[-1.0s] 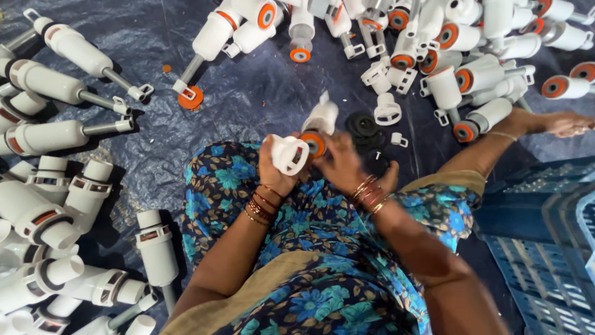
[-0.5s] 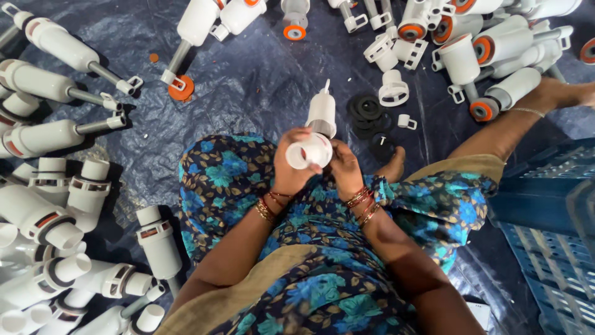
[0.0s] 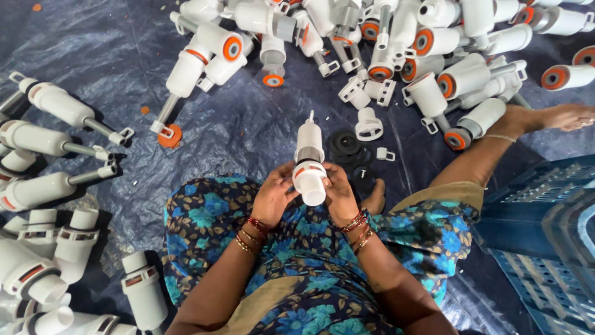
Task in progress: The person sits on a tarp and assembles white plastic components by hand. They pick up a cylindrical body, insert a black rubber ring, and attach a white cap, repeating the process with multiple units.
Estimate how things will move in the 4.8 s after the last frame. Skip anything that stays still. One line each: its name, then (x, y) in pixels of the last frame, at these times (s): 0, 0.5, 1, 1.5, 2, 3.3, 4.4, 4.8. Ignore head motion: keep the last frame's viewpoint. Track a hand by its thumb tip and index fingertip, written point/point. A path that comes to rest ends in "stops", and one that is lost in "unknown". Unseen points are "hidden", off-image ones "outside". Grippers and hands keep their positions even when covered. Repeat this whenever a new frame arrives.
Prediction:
white slotted cap: (311, 182) (306, 188) (306, 186) (307, 188) (305, 199) (297, 186) (283, 189) (296, 205)
white cylindrical valve body with orange seal: (310, 144) (302, 145) (295, 147) (291, 151) (293, 153) (286, 154) hidden hidden
left hand: (291, 187)/(294, 166) (296, 185)/(296, 173) (295, 183)/(296, 171) (296, 184)/(298, 174) (306, 191)/(299, 181) (312, 199)/(301, 172) (281, 188)/(285, 175) (293, 209)/(300, 186)
right hand: (323, 181)/(319, 168) (319, 183)/(317, 175) (319, 186)/(316, 175) (321, 188)/(320, 177) (315, 193)/(315, 182) (345, 224)/(352, 205) (318, 284)/(332, 275) outside

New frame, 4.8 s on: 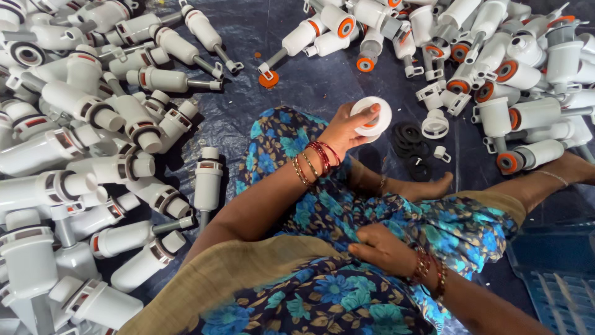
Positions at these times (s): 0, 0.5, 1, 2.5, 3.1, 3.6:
white slotted cap: (370, 116) (404, 116) (372, 135) (366, 146) (368, 133) (344, 115)
white cylindrical valve body with orange seal: hidden hidden (373, 115) (368, 110) (369, 104) (381, 133)
left hand: (374, 107)/(375, 110) (412, 108)/(411, 111) (377, 149)/(373, 122) (369, 163)/(368, 125) (374, 152)/(369, 115) (323, 95)/(356, 103)
right hand: (352, 247)/(374, 249) (358, 216)/(368, 214) (333, 217)/(333, 217) (377, 152)/(378, 143) (377, 149)/(393, 131) (376, 150)/(393, 118)

